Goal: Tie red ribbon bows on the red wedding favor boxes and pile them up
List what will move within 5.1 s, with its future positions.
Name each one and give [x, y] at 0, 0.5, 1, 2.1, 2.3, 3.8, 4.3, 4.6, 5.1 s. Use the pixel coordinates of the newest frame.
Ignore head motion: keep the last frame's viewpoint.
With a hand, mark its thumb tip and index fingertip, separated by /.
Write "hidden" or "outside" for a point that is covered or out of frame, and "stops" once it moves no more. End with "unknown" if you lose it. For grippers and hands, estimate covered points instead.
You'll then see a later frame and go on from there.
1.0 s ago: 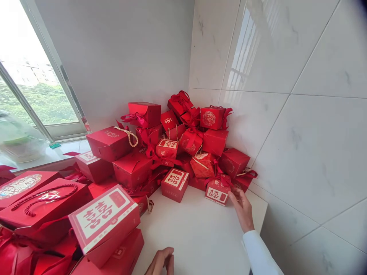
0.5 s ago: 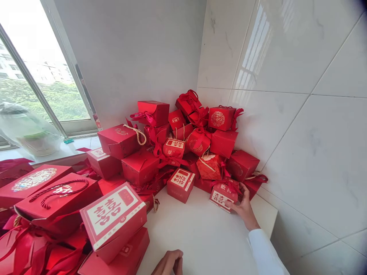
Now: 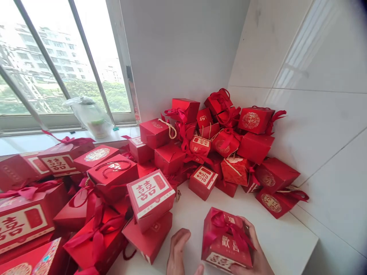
red favor box with satin ribbon: [227, 241] [202, 241] outside outside outside outside outside outside outside
right hand: [233, 256]/[238, 214] [209, 271]/[212, 212] outside/[208, 232] [207, 250]/[206, 252] [205, 248]/[205, 247] outside outside outside [209, 272]/outside

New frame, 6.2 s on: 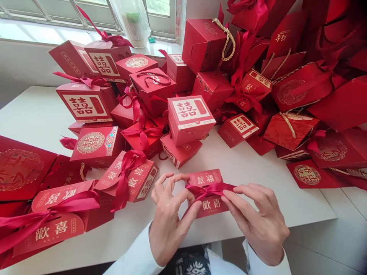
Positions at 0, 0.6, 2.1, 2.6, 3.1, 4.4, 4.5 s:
left hand: [193, 198]/[193, 206] [190, 202]/[189, 210] [193, 203]/[188, 215] [188, 188]/[191, 191] [189, 180]/[191, 177] [203, 185]/[205, 188] [203, 185]/[205, 188]
right hand: [228, 195]/[225, 194] [227, 189]/[228, 192] [226, 188]/[231, 201] [225, 191]/[229, 204] [225, 191]/[229, 204] [243, 181]/[247, 178] [242, 187]/[245, 184]

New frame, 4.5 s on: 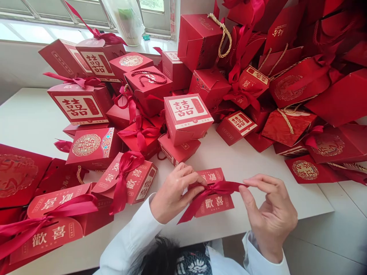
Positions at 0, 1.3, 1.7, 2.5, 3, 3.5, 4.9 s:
red favor box with satin ribbon: [211, 192] [211, 194] [211, 195] [212, 213] [219, 203] [221, 181] [212, 182]
left hand: [202, 184]/[204, 187] [188, 188]/[205, 187] [189, 187]/[206, 184] [190, 195]/[212, 194] [184, 165]/[201, 174] [193, 150]/[206, 171] [137, 150]/[163, 159]
right hand: [241, 185]/[244, 182] [239, 195]/[237, 195] [244, 194]/[246, 181] [320, 252]/[295, 264] [317, 188]/[318, 185] [353, 184]/outside [231, 195]/[232, 180]

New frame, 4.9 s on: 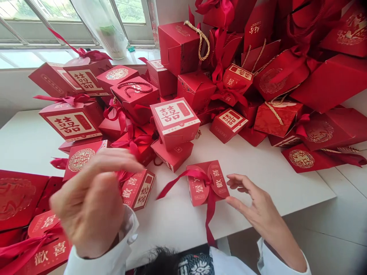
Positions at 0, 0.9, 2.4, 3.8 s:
left hand: [115, 163]/[146, 168] [203, 176]/[200, 180] [194, 183]/[190, 187] [216, 197]/[217, 200]
right hand: [226, 193]/[227, 178] [224, 181]/[224, 177] [215, 174]/[219, 183] [217, 175]/[219, 183]

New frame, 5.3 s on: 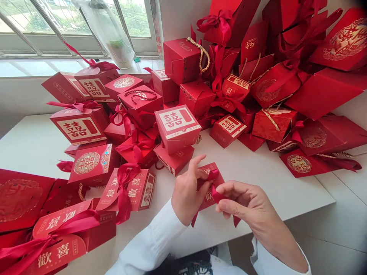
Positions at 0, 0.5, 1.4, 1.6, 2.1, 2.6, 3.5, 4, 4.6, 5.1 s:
left hand: [204, 181]/[206, 158] [205, 181]/[193, 145] [205, 183]/[193, 148] [206, 181]/[189, 146] [215, 193]/[215, 171] [214, 183]/[216, 182] [211, 188]/[212, 165] [214, 190]/[216, 168] [213, 184]/[217, 182] [205, 187]/[207, 188]
right hand: [216, 201]/[214, 197] [218, 195]/[206, 177] [218, 193]/[206, 170] [245, 190]/[242, 188] [237, 160]/[229, 148] [215, 233]/[196, 203] [239, 186]/[235, 187] [232, 151]/[238, 155] [228, 231]/[211, 226] [227, 203]/[228, 196]

